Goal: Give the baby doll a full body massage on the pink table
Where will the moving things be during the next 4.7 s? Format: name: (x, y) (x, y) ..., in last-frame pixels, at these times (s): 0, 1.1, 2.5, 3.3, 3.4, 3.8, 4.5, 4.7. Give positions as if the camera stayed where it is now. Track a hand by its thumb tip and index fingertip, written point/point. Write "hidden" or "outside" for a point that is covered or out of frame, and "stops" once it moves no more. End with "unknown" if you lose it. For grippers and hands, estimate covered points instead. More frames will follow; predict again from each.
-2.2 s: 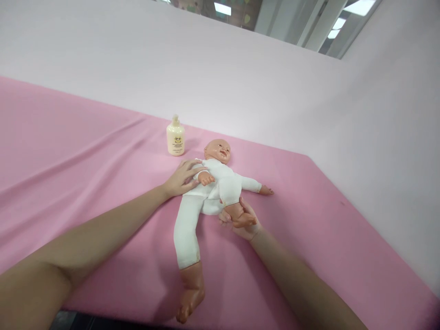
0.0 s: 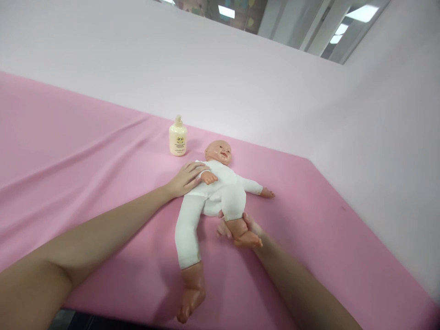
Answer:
right hand: (244, 212)/(221, 219) (242, 195)/(223, 203) (245, 219)/(224, 229) (240, 201)/(227, 213) (238, 197)/(229, 213) (236, 198)/(226, 210) (236, 222)/(217, 231) (241, 231)/(220, 239)

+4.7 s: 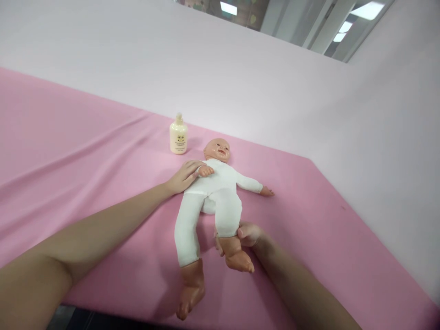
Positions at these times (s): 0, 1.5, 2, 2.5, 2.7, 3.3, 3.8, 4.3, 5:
left hand: (199, 172)/(207, 166) (200, 167)/(200, 159) (198, 167)/(197, 161) unknown
right hand: (240, 229)/(219, 237) (251, 245)/(223, 263) (266, 291)/(223, 303) unknown

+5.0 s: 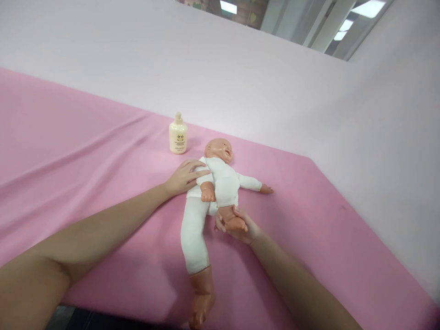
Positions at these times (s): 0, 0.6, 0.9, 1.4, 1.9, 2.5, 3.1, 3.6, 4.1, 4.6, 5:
left hand: (200, 176)/(210, 173) (200, 175)/(210, 171) (200, 176)/(211, 172) (201, 177)/(210, 172) (198, 170)/(206, 163) (201, 175)/(211, 172) (199, 173)/(211, 172) (198, 171)/(207, 166) (200, 175)/(211, 175) (197, 165)/(202, 157) (196, 168)/(199, 157)
right hand: (233, 206)/(223, 217) (233, 211)/(220, 227) (233, 205)/(223, 219) (232, 203)/(221, 217) (239, 208)/(218, 215) (232, 196)/(230, 206) (237, 199)/(218, 208) (230, 200)/(217, 209) (232, 198)/(220, 211) (240, 231)/(218, 243) (241, 208)/(227, 225)

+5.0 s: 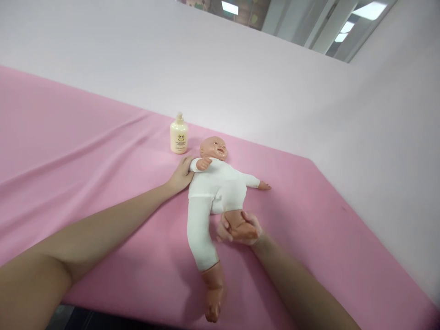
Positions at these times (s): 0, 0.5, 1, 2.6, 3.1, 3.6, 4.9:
left hand: (197, 168)/(199, 157) (200, 173)/(209, 167) (189, 159)/(191, 154) (198, 167)/(200, 160) (199, 173)/(208, 165) (194, 160)/(196, 159) (191, 157)/(192, 161)
right hand: (242, 209)/(227, 226) (235, 195)/(225, 210) (251, 251)/(229, 266) unknown

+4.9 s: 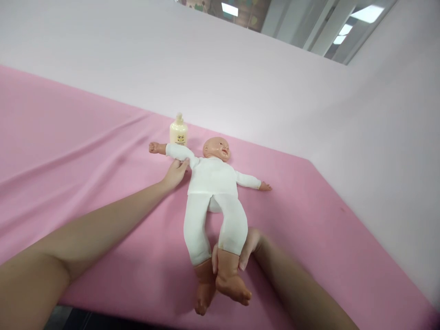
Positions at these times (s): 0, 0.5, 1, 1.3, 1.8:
left hand: (190, 157)/(191, 161) (197, 171)/(205, 162) unknown
right hand: (244, 273)/(225, 270) (253, 203)/(239, 216) (248, 208)/(234, 222) (250, 265)/(222, 269) (237, 195)/(229, 208)

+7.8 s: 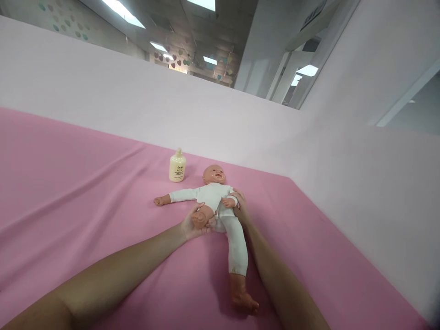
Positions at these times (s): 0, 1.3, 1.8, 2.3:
left hand: (205, 201)/(213, 212) (200, 200)/(204, 218) (190, 234)/(203, 246) (198, 204)/(206, 219)
right hand: (230, 201)/(230, 195) (231, 203)/(225, 196) (243, 194)/(246, 187) unknown

